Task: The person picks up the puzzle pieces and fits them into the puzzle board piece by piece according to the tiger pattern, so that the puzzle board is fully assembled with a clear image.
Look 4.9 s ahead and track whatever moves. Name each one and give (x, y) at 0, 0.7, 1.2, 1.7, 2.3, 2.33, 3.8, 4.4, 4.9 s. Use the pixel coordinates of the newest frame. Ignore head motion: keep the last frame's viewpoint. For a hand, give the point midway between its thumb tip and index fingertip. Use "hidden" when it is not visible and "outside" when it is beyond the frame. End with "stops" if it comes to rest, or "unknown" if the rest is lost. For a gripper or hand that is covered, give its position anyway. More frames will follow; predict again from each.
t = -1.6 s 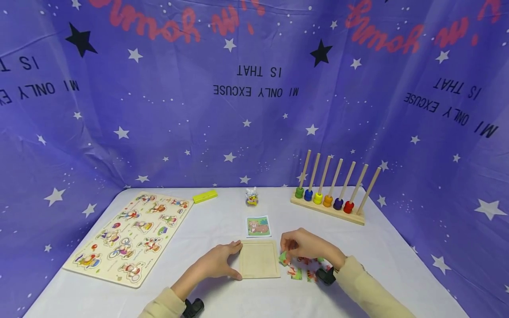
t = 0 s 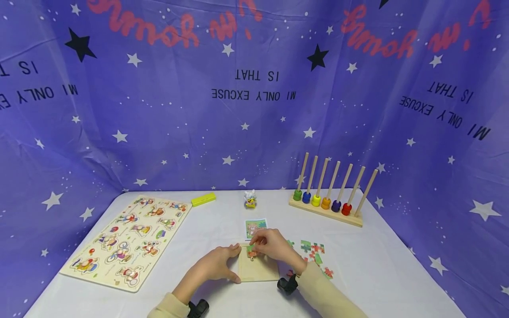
right hand: (251, 247) (247, 249) (248, 252) (248, 253) (247, 252) (247, 252) (284, 246) stops

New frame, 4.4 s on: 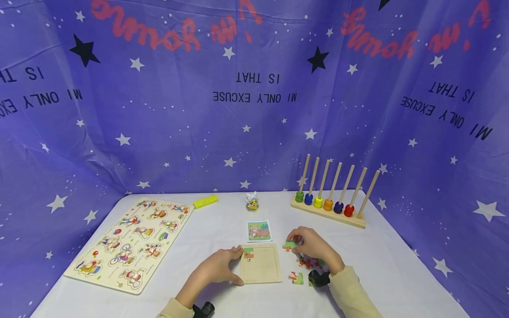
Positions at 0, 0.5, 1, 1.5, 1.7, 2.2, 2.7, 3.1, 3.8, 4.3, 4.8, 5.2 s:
green and orange edge puzzle piece: (289, 246) (289, 246) (285, 244) (272, 249) (266, 253) (259, 252) stops
right hand: (289, 248) (290, 246) (285, 242) (272, 247) (267, 250) (259, 250) (258, 249) (257, 250) (258, 255) (258, 254) (262, 251) (278, 243)

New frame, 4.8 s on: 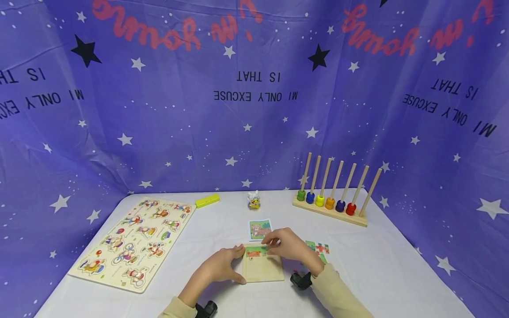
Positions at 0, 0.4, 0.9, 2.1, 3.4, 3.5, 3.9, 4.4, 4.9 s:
green and teal corner puzzle piece: (310, 245) (310, 245) (310, 245) (303, 238) (272, 247) (271, 248) stops
right hand: (264, 250) (280, 242) (300, 241) (301, 238) (271, 245) (271, 245) (271, 248) (270, 251) (271, 253)

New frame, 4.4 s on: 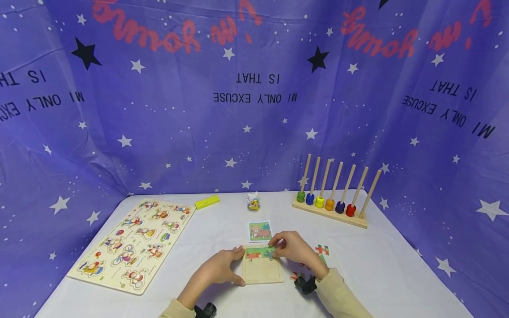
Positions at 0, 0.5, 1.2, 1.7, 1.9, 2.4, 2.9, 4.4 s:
tiger face puzzle piece: (315, 280) (315, 280) (315, 280) (315, 280) (315, 280) (315, 280) (315, 280) (293, 268)
right hand: (270, 252) (270, 255) (271, 255) (279, 245) (284, 247) (299, 246) (309, 269) (289, 268)

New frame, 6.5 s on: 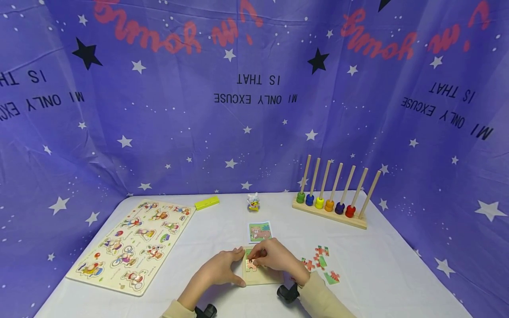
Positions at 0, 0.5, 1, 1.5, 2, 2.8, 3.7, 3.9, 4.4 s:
right hand: (249, 263) (249, 266) (249, 266) (249, 267) (249, 266) (279, 254) (303, 266) (304, 266) (299, 255)

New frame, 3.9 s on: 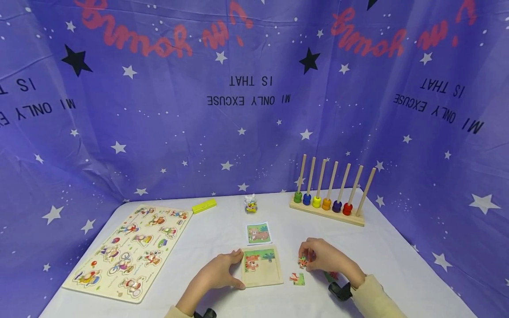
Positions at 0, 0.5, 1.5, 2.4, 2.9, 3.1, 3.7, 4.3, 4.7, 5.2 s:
orange tiger body puzzle piece: (304, 261) (302, 259) (272, 263) (261, 266) stops
right hand: (302, 265) (297, 255) (269, 257) (258, 261) (258, 260) (258, 262) (256, 268) (257, 268) (273, 253) (311, 246)

